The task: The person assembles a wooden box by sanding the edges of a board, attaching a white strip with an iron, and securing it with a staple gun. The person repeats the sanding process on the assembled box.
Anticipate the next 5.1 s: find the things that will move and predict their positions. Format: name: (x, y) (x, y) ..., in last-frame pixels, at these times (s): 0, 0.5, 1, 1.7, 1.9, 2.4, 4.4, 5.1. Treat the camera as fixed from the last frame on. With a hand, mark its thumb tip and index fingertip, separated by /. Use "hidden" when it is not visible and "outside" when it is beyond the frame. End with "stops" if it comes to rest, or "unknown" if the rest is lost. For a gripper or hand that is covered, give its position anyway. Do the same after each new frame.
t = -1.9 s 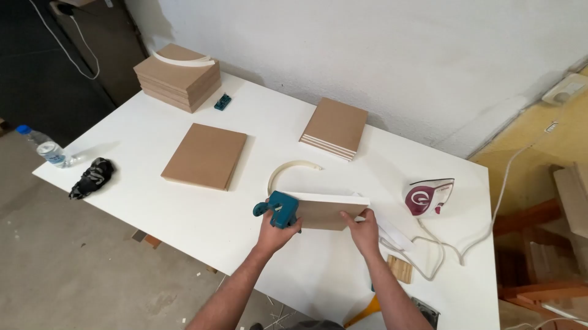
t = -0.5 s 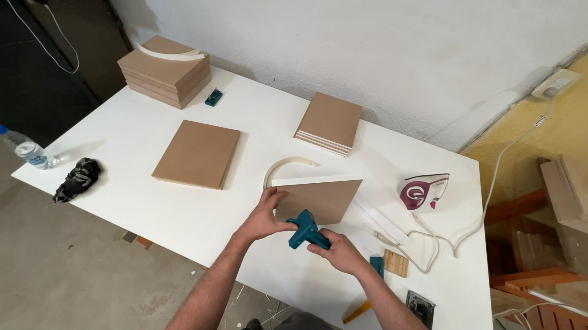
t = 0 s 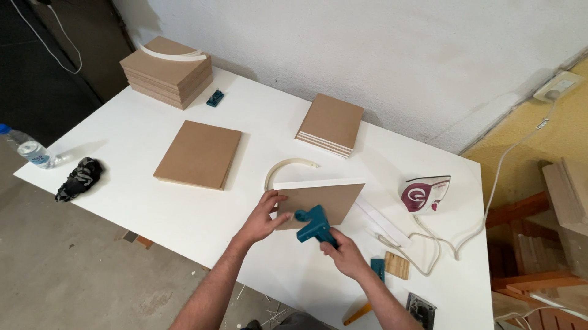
large teal end cutter with round knob: (315, 225) (328, 227) (289, 212) (283, 198) (284, 196) (282, 197) (174, 325) (254, 265)
left hand: (289, 214)/(288, 200) (277, 207)/(284, 202) (282, 203)/(281, 198) (283, 206)/(284, 201) (282, 209)/(284, 203) (283, 180)/(276, 192) (170, 317)/(160, 303) (259, 257)/(263, 229)
right hand: (322, 242)/(320, 240) (328, 246)/(334, 221) (296, 228)/(297, 207) (288, 213)/(296, 197) (289, 210)/(297, 194) (291, 213)/(295, 198) (302, 204)/(301, 192) (314, 198)/(315, 192)

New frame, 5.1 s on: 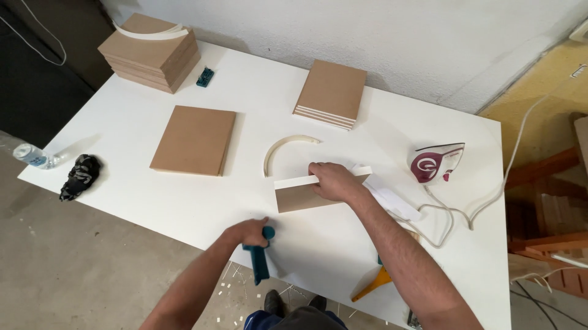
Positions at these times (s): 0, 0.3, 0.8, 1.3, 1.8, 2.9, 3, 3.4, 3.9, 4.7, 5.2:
brown board with white edge band: (320, 191) (318, 187) (325, 196) (307, 212) (295, 242) (293, 251) (295, 251) stops
large teal end cutter with round knob: (259, 254) (209, 310) (229, 172) (258, 125) stops
small teal edge trimmer: (387, 251) (387, 251) (387, 251) (387, 251) (387, 251) (385, 243) (388, 238) (324, 305) (243, 291) (290, 307) outside
left hand: (264, 247)/(267, 216) (218, 311)/(216, 298) (225, 168)/(215, 175) (253, 121)/(247, 133) (303, 198)/(307, 192) (314, 252)/(329, 229) (313, 254)/(329, 229) (310, 261)/(329, 232) stops
right hand: (314, 185)/(315, 178) (312, 182)/(313, 178) (319, 200)/(314, 193) (317, 225)/(307, 220) (287, 274)/(288, 268) (375, 257)/(386, 254) (380, 246)/(394, 243) (318, 297)/(343, 311) (245, 296)/(257, 299) (297, 311)/(304, 314) outside

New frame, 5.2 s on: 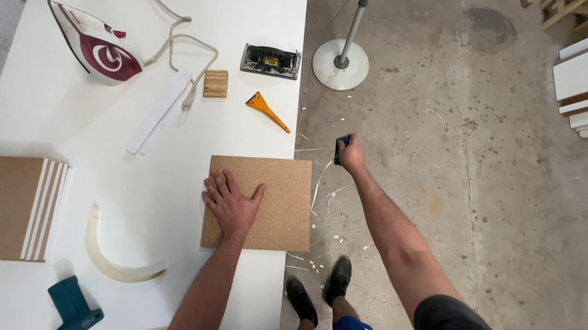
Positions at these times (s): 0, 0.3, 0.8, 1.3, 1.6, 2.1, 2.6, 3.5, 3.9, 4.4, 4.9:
brown board with white edge band: (258, 203) (258, 202) (257, 203) (258, 201) (257, 203) (258, 203) (257, 203) (258, 201) (260, 206) (262, 222) (270, 169)
small teal edge trimmer: (342, 150) (348, 195) (324, 250) (313, 252) (313, 234) (317, 154) (346, 167) (333, 259) (332, 274) (352, 299) (359, 308)
left hand: (264, 189)/(225, 171) (263, 188)/(226, 172) (263, 187)/(225, 171) (264, 187)/(226, 171) (264, 188)/(226, 171) (264, 188)/(226, 171) (264, 189)/(226, 171) (262, 190)/(238, 175) (289, 262)/(278, 224) (284, 250)/(285, 235) (309, 162)/(295, 131)
right hand: (343, 140)/(350, 134) (336, 194)/(351, 183) (324, 239)/(324, 228) (310, 244)/(313, 231) (310, 223)/(312, 213) (315, 142)/(319, 138) (342, 167)/(352, 156) (320, 241)/(311, 240) (326, 250)/(310, 253) (340, 273)/(320, 277) (347, 279)/(334, 286)

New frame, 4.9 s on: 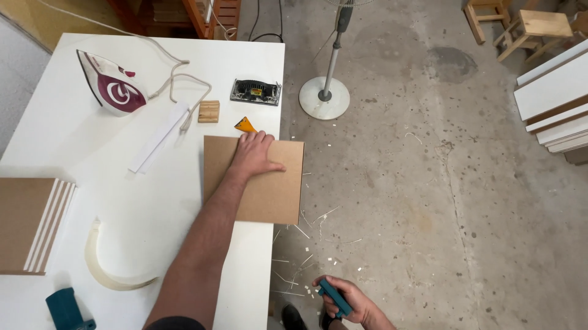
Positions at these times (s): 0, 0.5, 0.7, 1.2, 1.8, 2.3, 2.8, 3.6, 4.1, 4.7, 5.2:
brown board with white edge band: (253, 179) (247, 210) stops
small teal edge trimmer: (335, 298) (312, 271) (301, 264) (300, 254) (298, 177) (322, 189) (299, 258) (298, 168) (315, 123) (258, 124) (258, 124)
black hand sanding block: (255, 92) (255, 92) (255, 92) (255, 92) (255, 92) (255, 92) (255, 92) (255, 92) (255, 92) (253, 95) (309, 193)
left hand: (286, 171)/(273, 145) (275, 194)/(259, 167) (274, 201)/(254, 176) (276, 202)/(257, 178) stops
right hand: (327, 277)/(315, 286) (312, 262)/(311, 252) (301, 253)/(301, 242) (299, 246)/(298, 237) (294, 168)/(297, 164) (318, 184)/(323, 180) (299, 250)/(301, 240) (294, 158)/(299, 154) (314, 133)/(321, 122) (258, 95)/(256, 80) (313, 182)/(313, 185)

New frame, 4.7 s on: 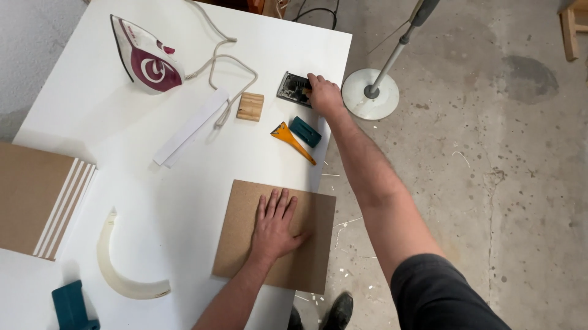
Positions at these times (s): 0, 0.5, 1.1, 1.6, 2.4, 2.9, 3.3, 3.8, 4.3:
black hand sanding block: (303, 92) (351, 227) (333, 274) (329, 255) (332, 206) (328, 216) (337, 208) (334, 231) (341, 140)
left hand: (311, 234)/(296, 198) (308, 229)/(295, 198) (305, 222)/(296, 198) (304, 223)/(297, 199) (302, 221)/(298, 201) (296, 219)/(298, 200) stops
right hand: (309, 93)/(310, 75) (359, 217)/(357, 218) (340, 253)/(339, 255) (336, 247)/(338, 245) (332, 202)/(339, 206) (329, 213)/(335, 216) (339, 206)/(343, 207) (337, 227)/(339, 227) (343, 132)/(353, 130)

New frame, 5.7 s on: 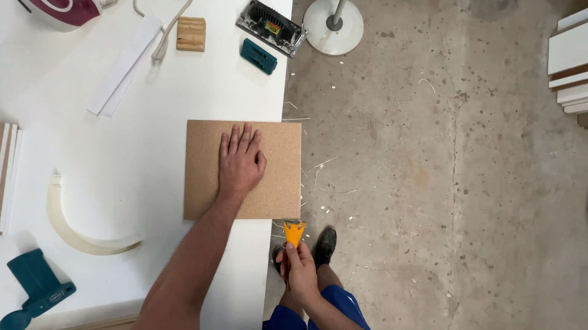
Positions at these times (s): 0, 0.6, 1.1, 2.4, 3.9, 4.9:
black hand sanding block: (271, 27) (271, 27) (271, 27) (265, 26) (299, 155) (299, 211)
orange scraper: (293, 244) (294, 227) (295, 187) (258, 89) stops
right hand: (289, 244)/(283, 249) (293, 223)/(290, 231) (294, 182)/(288, 187) (267, 29)/(272, 9) (301, 150)/(307, 149) (294, 207)/(303, 203)

